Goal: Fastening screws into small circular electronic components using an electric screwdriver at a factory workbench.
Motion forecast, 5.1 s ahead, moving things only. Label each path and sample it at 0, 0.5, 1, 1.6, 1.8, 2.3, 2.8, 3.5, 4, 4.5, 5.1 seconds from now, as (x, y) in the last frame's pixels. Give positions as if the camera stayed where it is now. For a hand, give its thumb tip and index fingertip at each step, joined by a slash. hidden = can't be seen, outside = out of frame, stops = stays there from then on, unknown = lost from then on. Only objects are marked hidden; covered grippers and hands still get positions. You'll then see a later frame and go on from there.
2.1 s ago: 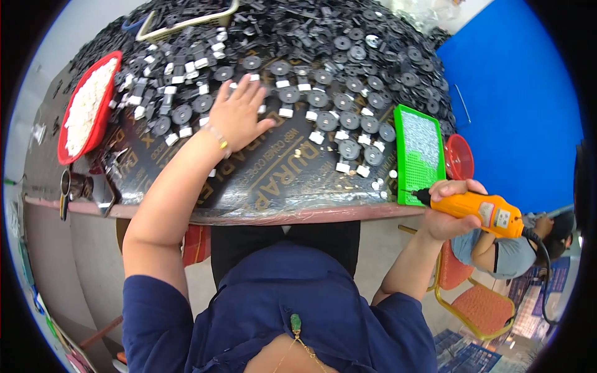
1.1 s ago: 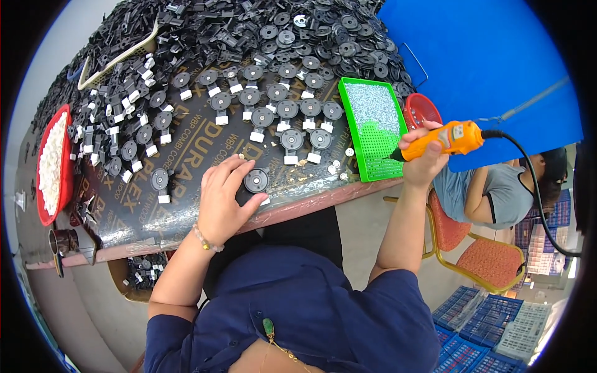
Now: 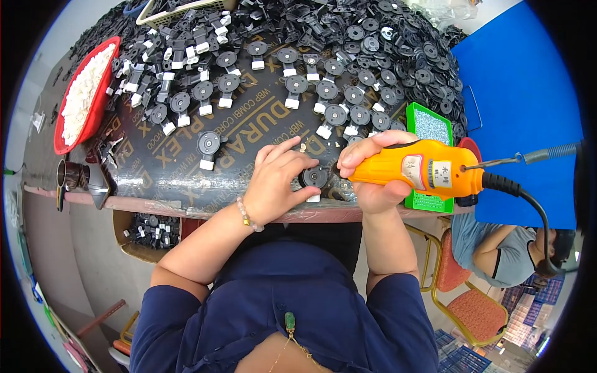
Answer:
orange electric screwdriver: (415, 168) (414, 166) (411, 168) (462, 177) (488, 185) (484, 189) (489, 200) (422, 174) (404, 166) (487, 185) (483, 191)
black round component with white connector: (315, 176) (316, 176) (316, 176) (310, 176) (316, 178) (313, 176) (311, 177) (330, 184) (328, 186) (325, 176) (325, 176)
left hand: (314, 193)/(315, 165) (313, 193)/(315, 165) (313, 193)/(316, 165) (312, 191)/(312, 164) (313, 193)/(316, 164) (312, 194)/(312, 158) (311, 194)/(309, 163) (326, 200)/(328, 170) (325, 199)/(324, 170) (321, 192)/(321, 163) (318, 192)/(322, 159)
right hand: (405, 192)/(374, 132) (405, 193)/(377, 133) (394, 195)/(367, 134) (463, 202)/(430, 133) (484, 196)/(473, 158) (482, 193)/(473, 168) (490, 208)/(481, 176) (410, 206)/(374, 141) (380, 198)/(354, 143) (485, 201)/(470, 160) (480, 200)/(471, 169)

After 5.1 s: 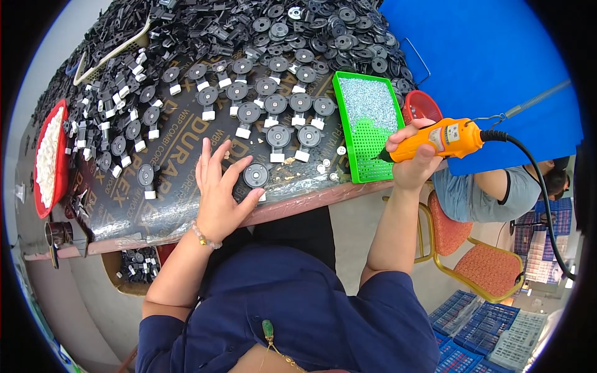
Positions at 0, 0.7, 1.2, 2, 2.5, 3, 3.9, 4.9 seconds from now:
orange electric screwdriver: (436, 141) (447, 153) (342, 164) (307, 158) (405, 167) (456, 155) (450, 155) (315, 136)
black round component with white connector: (256, 175) (258, 176) (261, 176) (257, 182) (228, 178) (164, 173) stops
black round component with white connector: (248, 113) (248, 113) (248, 113) (248, 113) (248, 113) (248, 113) (242, 171) (258, 179)
left hand: (256, 193)/(249, 159) (259, 193)/(252, 164) (261, 192)/(256, 163) (258, 190)/(255, 164) (228, 192)/(217, 167) (245, 148)/(246, 113) (243, 184)/(239, 155) (265, 194)/(255, 168)
right hand: (432, 152)/(416, 120) (450, 171)/(427, 126) (325, 206)/(286, 139) (273, 210)/(258, 154) (413, 218)/(344, 130) (457, 169)/(438, 129) (450, 170)/(429, 130) (289, 175)/(265, 130)

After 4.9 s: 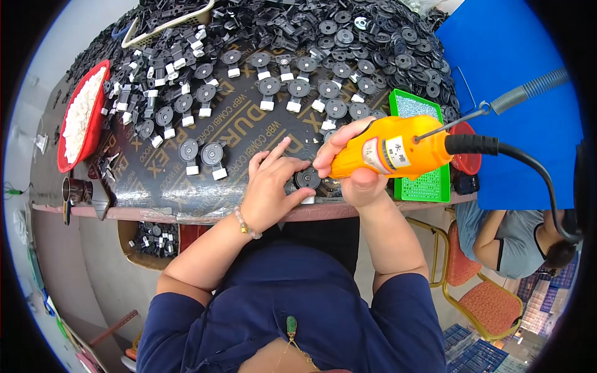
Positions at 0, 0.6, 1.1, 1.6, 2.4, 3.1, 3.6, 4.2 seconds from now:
orange electric screwdriver: (388, 150) (476, 168) (471, 170) (472, 208) (387, 160) (389, 160) (379, 152) (482, 180)
right hand: (366, 181)/(336, 133) (469, 183)/(451, 138) (468, 181)/(454, 148) (473, 244)/(448, 164) (367, 194)/(335, 135) (371, 197)/(337, 135) (352, 186)/(327, 135) (475, 194)/(459, 152)

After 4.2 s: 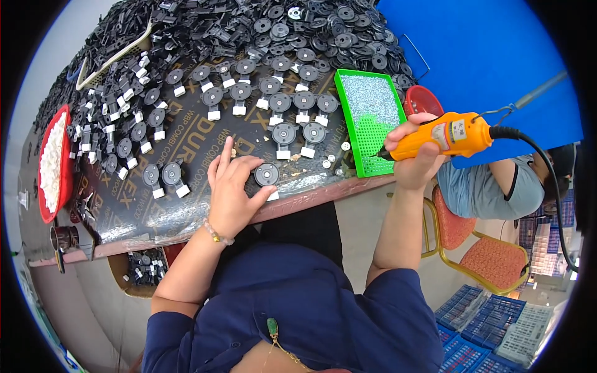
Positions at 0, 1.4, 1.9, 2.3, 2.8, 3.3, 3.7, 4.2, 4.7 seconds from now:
orange electric screwdriver: (440, 137) (338, 145) (324, 161) (406, 160) (445, 140) (435, 140) (448, 147) (330, 126) (307, 128)
black round component with white connector: (266, 174) (266, 174) (267, 175) (211, 172) (191, 170) stops
black round component with white connector: (212, 96) (212, 96) (212, 96) (212, 96) (212, 103) (249, 175) (255, 174) stops
left hand: (270, 190)/(260, 163) (268, 190)/(264, 161) (268, 188)/(265, 163) (219, 184)/(207, 159) (214, 114)/(211, 109) (253, 189)/(250, 167) (261, 188)/(251, 160) (265, 189)/(255, 163) (265, 189)/(255, 164)
right hand: (434, 153)/(411, 115) (324, 183)/(284, 134) (285, 211)/(275, 154) (425, 203)/(365, 126) (445, 155)/(423, 113) (431, 150)/(414, 117) (447, 161)/(423, 117) (311, 162)/(276, 113) (274, 164)/(258, 122)

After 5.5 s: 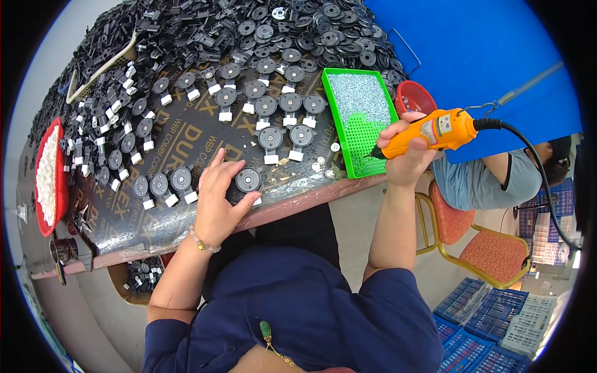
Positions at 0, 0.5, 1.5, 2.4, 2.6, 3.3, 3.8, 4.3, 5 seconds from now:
orange electric screwdriver: (428, 133) (444, 147) (291, 131) (430, 135) (419, 134) (447, 163) (313, 150) (301, 147) (405, 161)
black round component with white connector: (247, 180) (248, 181) (249, 181) (248, 179) (247, 179) (248, 179) (248, 179) (250, 181) (175, 202)
left hand: (255, 196)/(243, 165) (255, 195)/(243, 167) (259, 195)/(246, 168) (256, 193)/(245, 165) (254, 194)/(243, 162) (256, 193)/(245, 163) (258, 194)/(250, 166) (260, 193)/(252, 167) (208, 200)/(177, 156)
right hand: (423, 146)/(407, 115) (446, 162)/(421, 118) (265, 174)/(239, 123) (425, 151)/(403, 111) (414, 149)/(396, 115) (450, 181)/(418, 121) (298, 192)/(264, 138) (292, 189)/(256, 141) (420, 194)/(375, 128)

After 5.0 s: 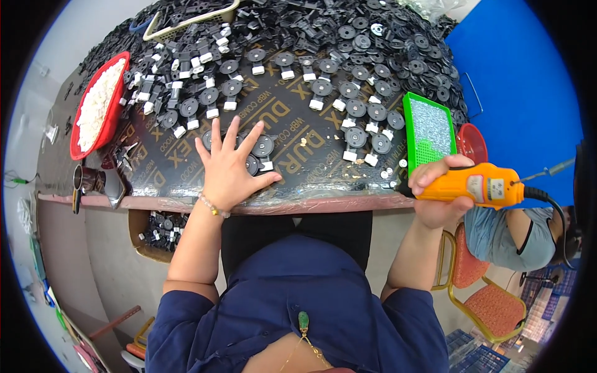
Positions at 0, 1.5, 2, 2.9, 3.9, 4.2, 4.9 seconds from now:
orange electric screwdriver: (468, 185) (494, 182) (487, 169) (497, 192) (404, 137) (434, 135) (486, 170)
black round component with white connector: (355, 137) (355, 137) (352, 138) (336, 165) stops
left hand: (273, 175)/(258, 124) (264, 224)/(272, 200) (348, 152)/(354, 140) (331, 181)/(333, 153) (333, 180)/(335, 156) (331, 181)/(333, 156) (331, 179)/(331, 149)
right hand: (475, 212)/(450, 153) (498, 194)/(485, 153) (485, 177)/(474, 148) (494, 210)/(479, 157) (371, 161)/(359, 124) (428, 157)/(391, 109) (482, 176)/(470, 149)

